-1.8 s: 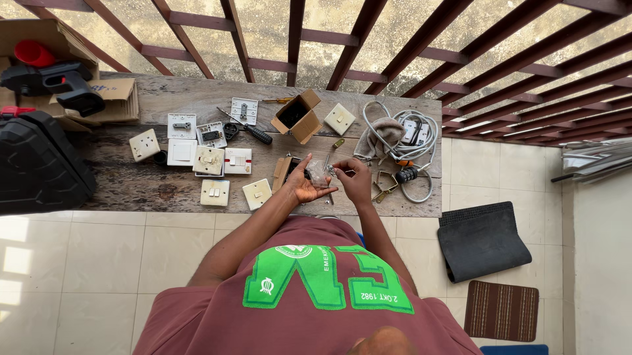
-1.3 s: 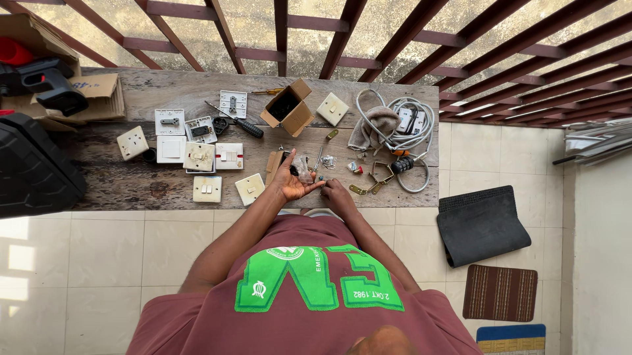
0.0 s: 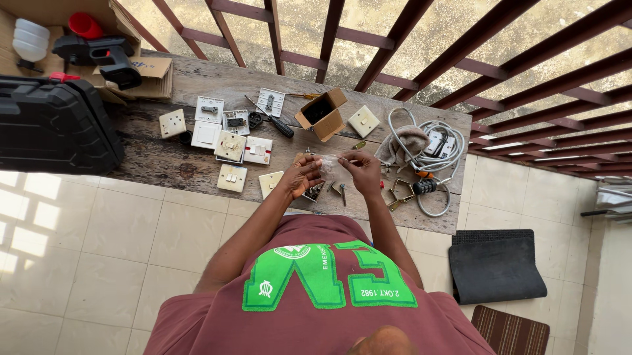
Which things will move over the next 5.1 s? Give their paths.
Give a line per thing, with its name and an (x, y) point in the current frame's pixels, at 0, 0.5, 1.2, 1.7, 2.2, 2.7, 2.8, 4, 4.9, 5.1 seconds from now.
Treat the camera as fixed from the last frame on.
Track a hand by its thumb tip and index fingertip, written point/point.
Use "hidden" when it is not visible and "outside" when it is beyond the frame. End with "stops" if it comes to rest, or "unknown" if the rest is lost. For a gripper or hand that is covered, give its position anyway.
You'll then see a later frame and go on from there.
clear plastic bag of screws: (326, 163) (347, 162) (347, 173) (326, 171) (321, 168) (326, 160) (327, 159) (324, 167) (316, 180) (314, 183)
small cardboard box of hardware: (310, 187) (310, 187) (310, 187) (310, 187) (310, 187) (310, 187) (310, 187) (310, 187) (318, 171) (325, 175)
left hand: (318, 162)/(319, 158) (338, 173)/(338, 172) (340, 184)/(340, 168) (324, 181)/(325, 172) (320, 186)/(313, 161) (324, 163)/(325, 168) (324, 162)/(323, 168) (311, 157)/(308, 155) (302, 174)/(302, 165) (307, 173)/(307, 166)
right hand: (341, 161)/(342, 157) (358, 158)/(357, 155) (364, 171)/(361, 168) (338, 169)/(332, 160) (330, 165)/(330, 162) (333, 166)/(336, 163) (335, 166)/(339, 162) (327, 170)/(327, 162) (311, 189)/(310, 188) (321, 189)/(318, 181)

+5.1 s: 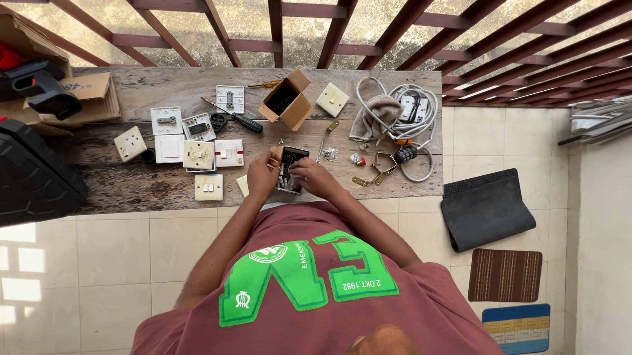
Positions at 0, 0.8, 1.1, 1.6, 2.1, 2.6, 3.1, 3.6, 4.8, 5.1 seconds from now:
clear plastic bag of screws: (285, 177) (285, 177) (285, 177) (280, 185) (255, 171) (226, 171) (228, 169) (236, 170) (300, 167) (298, 163)
small cardboard box of hardware: (290, 170) (275, 175) (275, 177) (281, 177) stops
bunch of small silver screws: (329, 154) (331, 155) (333, 152) (327, 158) (296, 165) (280, 172) hidden hidden hidden hidden
left hand: (278, 167)/(277, 160) (260, 182)/(254, 166) (263, 184)/(254, 169) (280, 174)/(273, 171) (262, 173)/(253, 161) (235, 167)/(224, 157) (236, 159)/(226, 152) (245, 161)/(234, 156) (298, 167)/(292, 156) (298, 170)/(291, 149)
right hand: (297, 180)/(292, 173) (332, 160)/(334, 151) (333, 154)/(336, 150) (328, 156)/(326, 151) (298, 169)/(298, 163) (282, 172)/(274, 166) (280, 141)/(272, 136) (286, 142)/(285, 142) (311, 161)/(310, 155) (309, 161)/(307, 150)

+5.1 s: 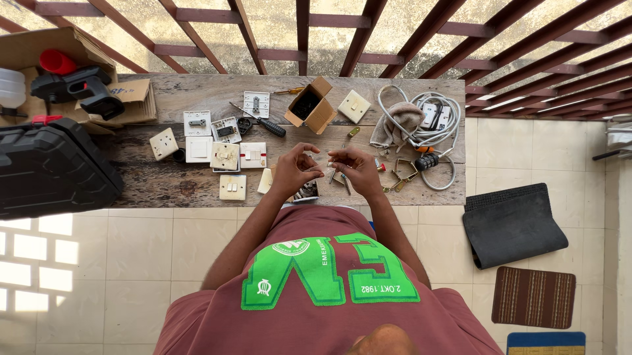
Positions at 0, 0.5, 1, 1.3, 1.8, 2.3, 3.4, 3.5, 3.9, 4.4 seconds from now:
clear plastic bag of screws: (324, 166) (324, 169) (324, 169) (320, 166) (319, 177) (310, 188) (288, 191) stops
tiny clear packet of parts: (377, 163) (377, 163) (377, 163) (377, 163) (377, 163) (377, 163) (396, 161) (397, 161) (402, 163) (407, 165)
left hand: (322, 174)/(316, 153) (325, 173)/(316, 167) (322, 169)/(318, 166) (319, 168)/(317, 165) (319, 173)/(316, 170) (315, 186)/(319, 183) (351, 180)/(344, 179) (349, 179)/(343, 178) (357, 171)/(352, 170) (353, 163)/(350, 165)
right hand: (334, 166)/(332, 155) (328, 167)/(329, 160) (327, 170)/(329, 165) (326, 174)/(324, 157) (319, 177)/(322, 172) (317, 189)/(319, 183) (389, 158)/(388, 157) (405, 151)/(402, 151) (384, 155)/(394, 152) (409, 153)/(406, 156)

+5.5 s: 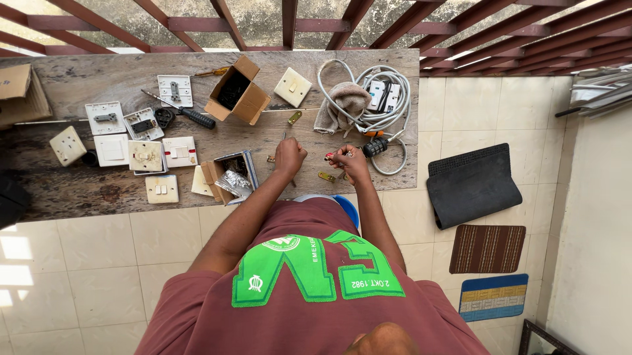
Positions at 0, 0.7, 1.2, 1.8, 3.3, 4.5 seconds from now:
clear plastic bag of screws: (234, 183) (234, 183) (234, 183) (218, 182) (232, 174) (227, 173)
tiny clear packet of parts: (348, 154) (278, 164) (215, 169) hidden hidden hidden
small red button part: (329, 157) (264, 168) (206, 179) hidden hidden hidden
left hand: (301, 149)/(297, 149) (206, 168)/(202, 170) (205, 189)/(189, 190) (186, 190)/(176, 186) (206, 175)/(199, 169) (196, 177)/(187, 170)
right hand: (333, 156)/(339, 154) (273, 163)/(279, 161) (219, 172)/(223, 166) (226, 191)/(215, 192) (278, 165)/(281, 162) (204, 174)/(204, 166)

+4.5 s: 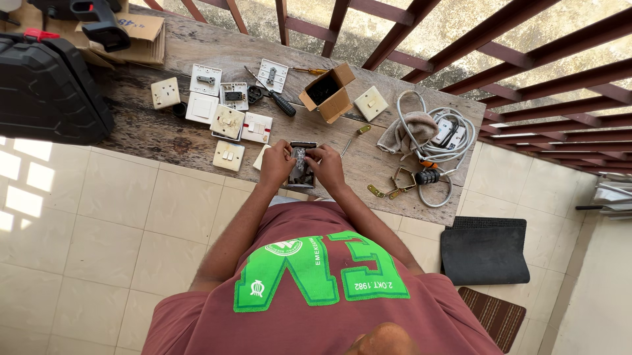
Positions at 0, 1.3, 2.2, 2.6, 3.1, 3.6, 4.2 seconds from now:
clear plastic bag of screws: (299, 165) (322, 169) stops
thin metal rod: (348, 145) (332, 148) hidden hidden hidden hidden hidden
beige cloth rag: (409, 132) (409, 132) (425, 132) (405, 150) (455, 173) (380, 168) (354, 152)
left hand: (294, 160)/(290, 151) (288, 156)/(283, 151) (335, 158)/(333, 153) (363, 160)/(361, 156) (357, 177)/(359, 174) (380, 159)/(380, 160) (361, 145)/(361, 146)
right hand: (306, 159)/(308, 152) (349, 133)/(350, 135) (403, 139)/(407, 137) (419, 147)/(423, 144) (479, 176)/(467, 162) (387, 165)/(390, 156) (362, 164)/(365, 139)

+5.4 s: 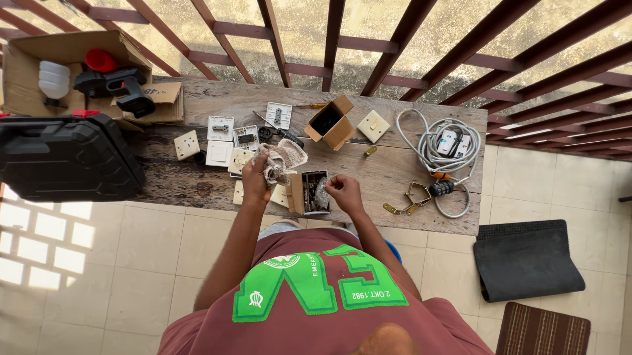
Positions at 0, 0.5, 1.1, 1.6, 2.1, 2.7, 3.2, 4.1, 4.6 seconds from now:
beige cloth rag: (280, 161) (292, 165) (306, 181) (317, 174) (318, 179) (372, 158) (326, 181) (331, 174) (325, 173)
left hand: (266, 154)/(270, 153) (299, 161)/(299, 159) (300, 159)/(311, 166) (304, 170)/(316, 175) (328, 184)/(330, 190) (328, 175)/(330, 179) (327, 176)/(326, 180) (331, 178)/(331, 173) (320, 172)/(323, 176)
right hand: (327, 186)/(329, 187) (294, 176)/(299, 149) (311, 184)/(313, 179) (323, 171)/(325, 167) (329, 182)/(320, 168) (376, 159)/(375, 149) (331, 180)/(330, 170) (333, 173)/(331, 166) (323, 178)/(322, 167)

